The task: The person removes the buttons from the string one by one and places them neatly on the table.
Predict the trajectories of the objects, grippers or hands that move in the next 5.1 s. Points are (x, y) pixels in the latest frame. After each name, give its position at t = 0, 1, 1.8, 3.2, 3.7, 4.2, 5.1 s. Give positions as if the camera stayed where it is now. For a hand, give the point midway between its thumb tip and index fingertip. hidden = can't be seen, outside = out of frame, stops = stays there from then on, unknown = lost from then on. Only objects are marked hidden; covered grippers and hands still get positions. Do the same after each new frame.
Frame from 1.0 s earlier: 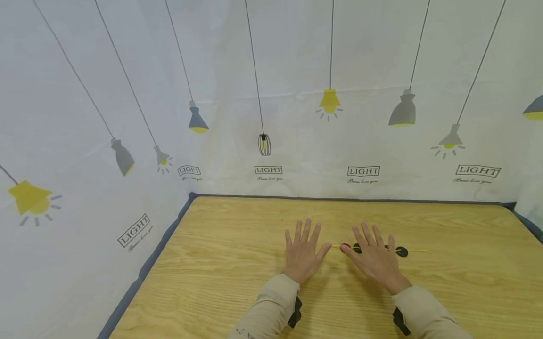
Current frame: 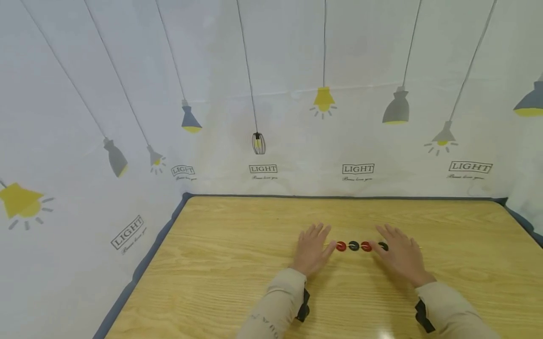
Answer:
yellow string with buttons: (366, 246) (373, 241) (373, 243) (353, 252) (332, 252) (325, 252) (325, 251)
red button: (341, 246) (341, 246) (341, 246) (321, 251) (301, 251) (296, 251) (296, 251)
black button: (354, 246) (354, 245) (354, 245) (336, 251) (315, 251) (310, 251) (309, 250)
left hand: (330, 230) (330, 242) (328, 246) (306, 247) (289, 247) (283, 245) (285, 244)
right hand: (368, 231) (401, 242) (404, 247) (394, 250) (371, 248) (361, 247) (360, 245)

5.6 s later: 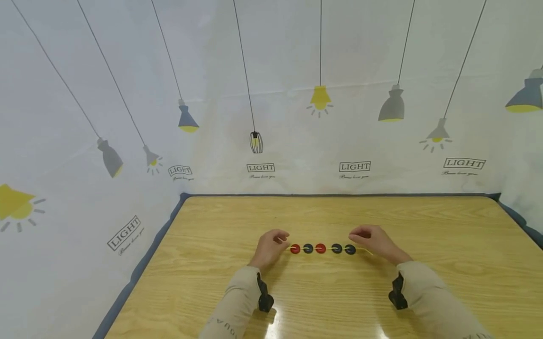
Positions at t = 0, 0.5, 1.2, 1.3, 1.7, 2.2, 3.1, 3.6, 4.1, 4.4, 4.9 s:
yellow string with buttons: (324, 249) (324, 249) (342, 249) (342, 249) (342, 248) (342, 248) (343, 248) (345, 248) stops
red button: (294, 249) (294, 249) (295, 248) (296, 248) (295, 249) (294, 249) (296, 249) (300, 246) (303, 246) (304, 247) (307, 243)
left hand: (289, 236) (291, 241) (291, 243) (291, 244) (291, 243) (290, 243) (290, 242) (292, 240) (297, 239) stops
right hand: (346, 232) (316, 235) (301, 239) (300, 240) (300, 241) (300, 243) (299, 246) (301, 241) (304, 241) (304, 242) (307, 238)

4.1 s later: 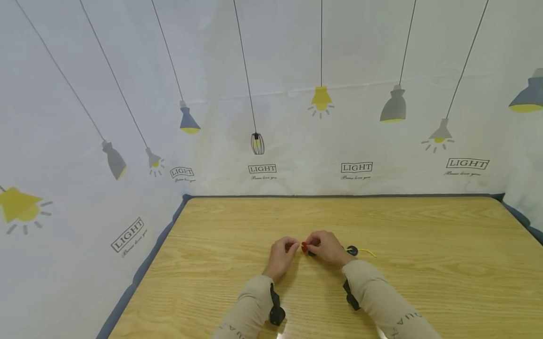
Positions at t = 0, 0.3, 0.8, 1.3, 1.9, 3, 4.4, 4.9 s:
yellow string with buttons: (348, 250) (348, 250) (349, 249) (349, 249) (352, 250) (353, 249) (317, 245) (315, 245)
red button: (305, 247) (306, 248) (308, 244) (308, 246) (309, 246) (308, 242) (300, 243) (290, 243)

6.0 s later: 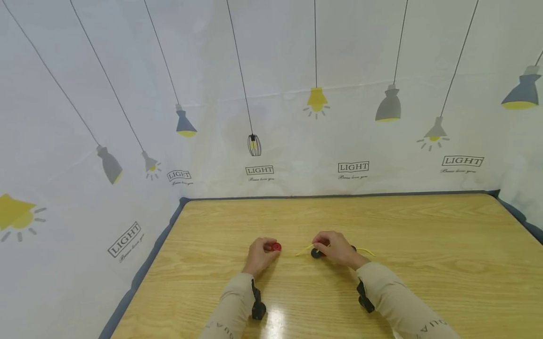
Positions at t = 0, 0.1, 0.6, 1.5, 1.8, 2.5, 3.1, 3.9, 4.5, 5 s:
left hand: (278, 243) (278, 243) (278, 243) (279, 240) (290, 238) (308, 242) (306, 239) (306, 240) stops

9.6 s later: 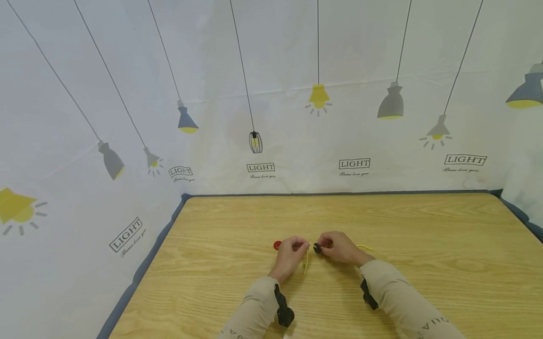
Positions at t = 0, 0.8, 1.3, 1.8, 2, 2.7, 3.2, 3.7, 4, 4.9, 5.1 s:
yellow string with buttons: (311, 246) (312, 248) (324, 250) stops
black button: (317, 248) (317, 246) (319, 243) (318, 242) (318, 242) (317, 240) (313, 241) (305, 241) (300, 241) (286, 239) (281, 238)
left hand: (307, 240) (309, 241) (310, 243) (314, 241) (316, 239) (316, 236) (313, 237) (306, 237) (301, 236) (288, 235) (283, 235)

